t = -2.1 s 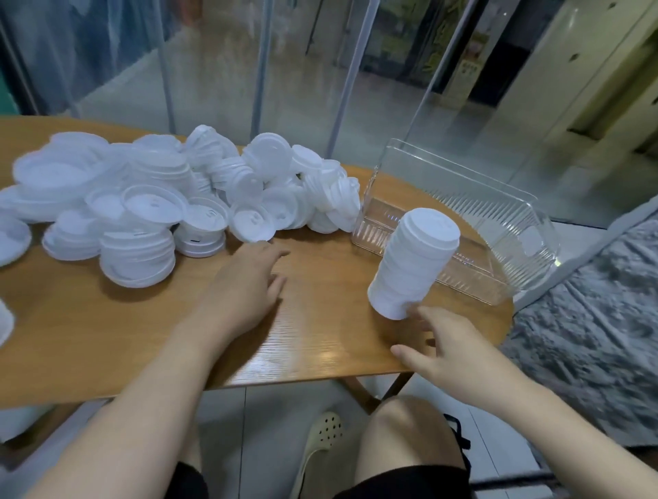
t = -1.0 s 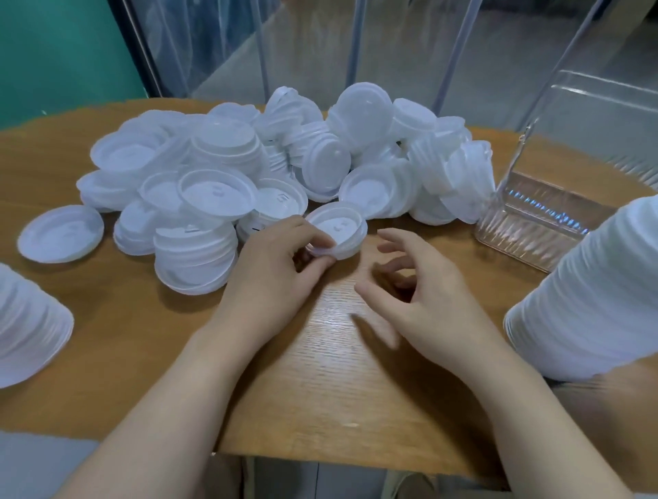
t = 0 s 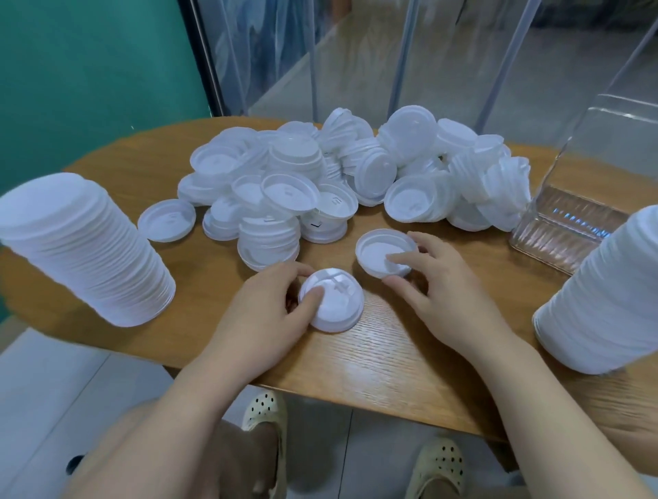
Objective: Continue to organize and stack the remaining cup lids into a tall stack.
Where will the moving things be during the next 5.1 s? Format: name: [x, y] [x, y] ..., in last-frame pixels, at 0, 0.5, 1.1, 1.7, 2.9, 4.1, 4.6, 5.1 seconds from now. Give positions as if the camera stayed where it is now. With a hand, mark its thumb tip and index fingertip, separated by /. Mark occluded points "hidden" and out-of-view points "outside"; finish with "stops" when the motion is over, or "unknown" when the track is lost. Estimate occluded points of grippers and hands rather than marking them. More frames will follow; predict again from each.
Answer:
short stack of white cup lids: [332, 299] [374, 304] [392, 307] [390, 307] [385, 309] [395, 314] [389, 314] [388, 315]
white plastic cup lid: [386, 253] [404, 249] [418, 248] [409, 246] [415, 270] [394, 303] [388, 305] [386, 306]
white plastic cup lid: hidden hidden hidden hidden hidden [415, 248] [413, 246] [435, 239]
left hand: [320, 287]/[322, 277] [385, 323]/[367, 280] [401, 333]/[380, 277] [401, 331]/[380, 276] [406, 329]/[386, 278] [408, 344]/[389, 281] [411, 346]/[389, 266] [396, 349]/[382, 276]
right hand: [388, 278]/[389, 259] [404, 276]/[398, 273] [419, 269]/[418, 270] [412, 263]/[416, 267] [431, 250]/[422, 257] [408, 272]/[422, 284] [414, 274]/[411, 253] [439, 252]/[448, 224]

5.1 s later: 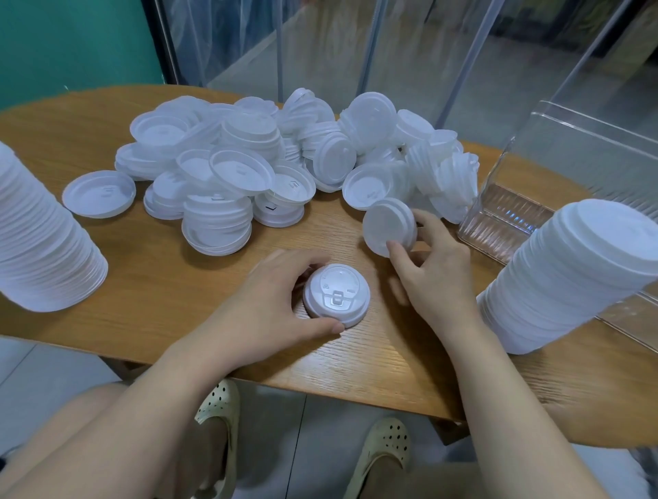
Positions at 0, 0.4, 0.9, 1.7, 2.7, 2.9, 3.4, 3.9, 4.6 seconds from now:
short stack of white cup lids: [337, 299] [338, 299] [337, 300] [336, 300] [331, 294] [322, 277] [315, 279] stops
white plastic cup lid: [389, 227] [389, 239] [376, 237] [338, 287] [332, 285] [323, 270] [315, 271] [315, 278] hidden
white plastic cup lid: [242, 171] [242, 171] [242, 171] [242, 171] [242, 171] [245, 171] [251, 169] [299, 228] [317, 267]
left hand: [344, 334]/[335, 262] [345, 330]/[337, 266] [343, 331]/[339, 263] [334, 329]/[324, 247] [310, 287]/[306, 251] [251, 198]/[244, 172] [247, 193]/[243, 188] [265, 227]/[273, 227] [292, 242]/[295, 261]
right hand: [391, 240]/[401, 213] [375, 253]/[404, 214] [367, 258]/[391, 219] [344, 319]/[346, 266] [328, 318]/[338, 261] [315, 302]/[331, 251] [301, 308]/[321, 252] stops

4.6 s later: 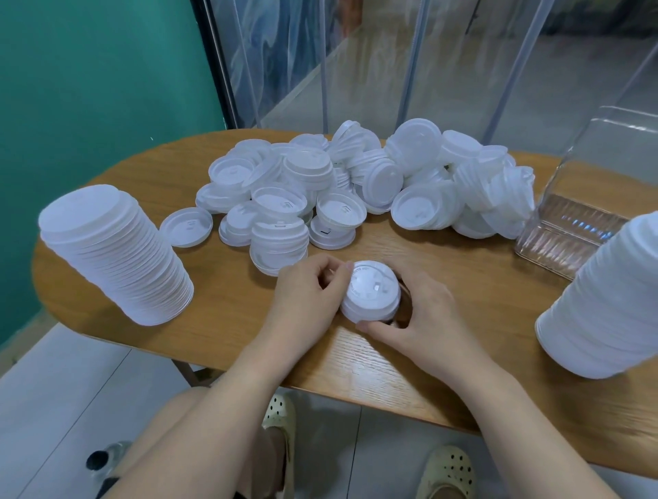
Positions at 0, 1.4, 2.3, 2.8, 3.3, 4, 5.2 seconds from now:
white plastic cup lid: [279, 200] [279, 200] [279, 207] [343, 236] [366, 282] [365, 284] [365, 290]
left hand: [347, 263]/[350, 280] [330, 241]/[330, 243] [302, 233]/[273, 222] [342, 261]/[318, 255] [344, 254]/[329, 284] [360, 268]/[352, 269] [339, 254]/[337, 256]
right hand: [359, 329]/[374, 267] [361, 312]/[372, 273] [362, 313]/[373, 273] [357, 325]/[369, 275] [359, 320]/[371, 278] [355, 329]/[369, 274] [357, 323]/[375, 273]

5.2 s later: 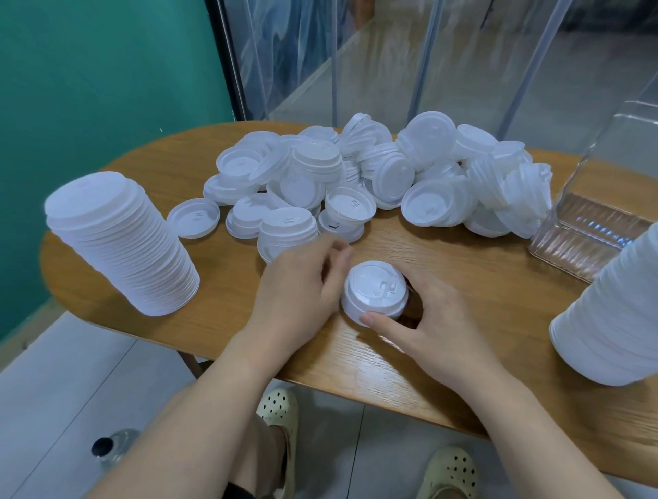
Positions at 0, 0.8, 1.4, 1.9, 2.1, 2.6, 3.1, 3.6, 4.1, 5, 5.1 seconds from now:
few nested white cup lids: [288, 225] [284, 216] [375, 281] [376, 283] [376, 283] [372, 282] [371, 283] [374, 283] [374, 282] hidden hidden
few nested white cup lids: [283, 244] [283, 244] [283, 244] [283, 244] [283, 244] [282, 233] [284, 229] [306, 238] [318, 242] [378, 282] [378, 282]
left hand: [347, 248]/[345, 250] [308, 218]/[273, 205] [387, 303]/[367, 254] [380, 304]/[368, 256] [379, 304]/[369, 257] [303, 224]/[259, 206] [314, 235]/[277, 209] [331, 251]/[300, 215] [343, 259]/[312, 215] [380, 307]/[367, 248] [380, 307]/[368, 250]

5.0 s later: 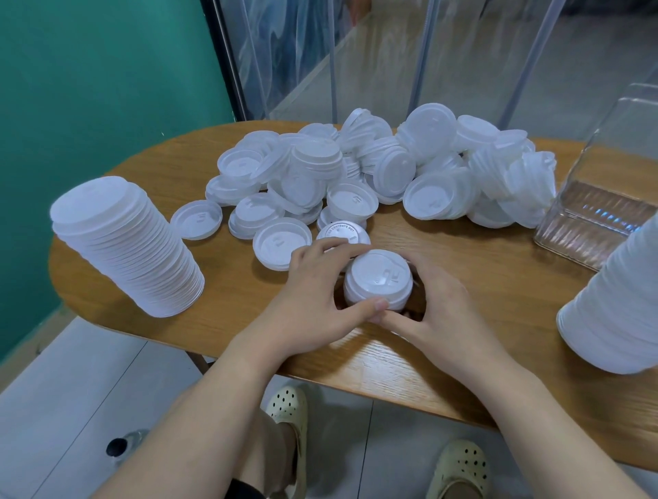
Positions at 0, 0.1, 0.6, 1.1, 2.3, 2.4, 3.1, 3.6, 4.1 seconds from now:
white plastic cup lid: [342, 237] [342, 237] [343, 243] [343, 243] [378, 276] [379, 277] [375, 273] stops
white plastic cup lid: [282, 242] [282, 242] [282, 242] [282, 242] [282, 242] [282, 242] [282, 242] [270, 240] [300, 237]
left hand: [384, 301]/[370, 243] [384, 302]/[371, 245] [343, 249]/[330, 218] [352, 257]/[331, 216] [376, 299]/[369, 252] [379, 300]/[370, 251] [304, 246]/[302, 231] [283, 256]/[282, 257] [306, 248]/[298, 233]
right hand: [366, 313]/[381, 259] [365, 315]/[384, 256] [357, 307]/[383, 253] [359, 311]/[381, 255] [364, 325]/[392, 237] [360, 325]/[389, 239] [362, 305]/[377, 246] stops

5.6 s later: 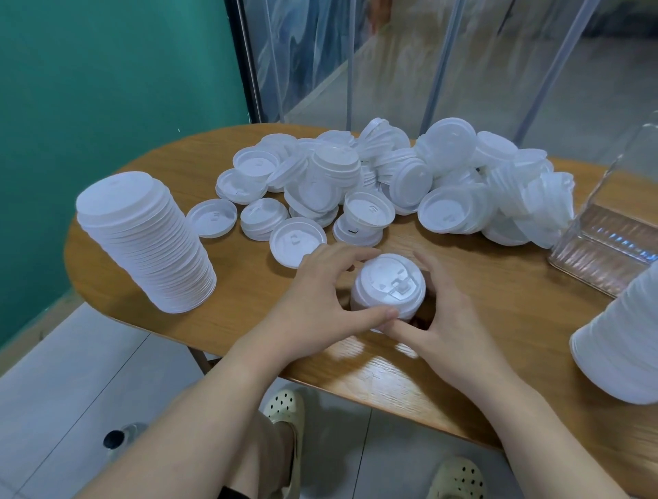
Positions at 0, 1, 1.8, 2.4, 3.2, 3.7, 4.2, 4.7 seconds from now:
white plastic cup lid: [297, 242] [297, 242] [324, 253] [318, 247] [311, 254] [305, 251] [308, 258] [379, 273]
left hand: [393, 313]/[381, 257] [380, 293]/[380, 256] [328, 260]/[326, 262] [306, 237]/[307, 240] [331, 271]/[326, 252] [308, 246]/[290, 219] [335, 274]/[300, 232] [390, 303]/[365, 249]
right hand: [375, 327]/[402, 249] [374, 324]/[388, 262] [374, 317]/[388, 266] [373, 318]/[387, 261] [375, 316]/[390, 263] [373, 316]/[391, 266] [374, 316]/[389, 266] [374, 327]/[386, 264]

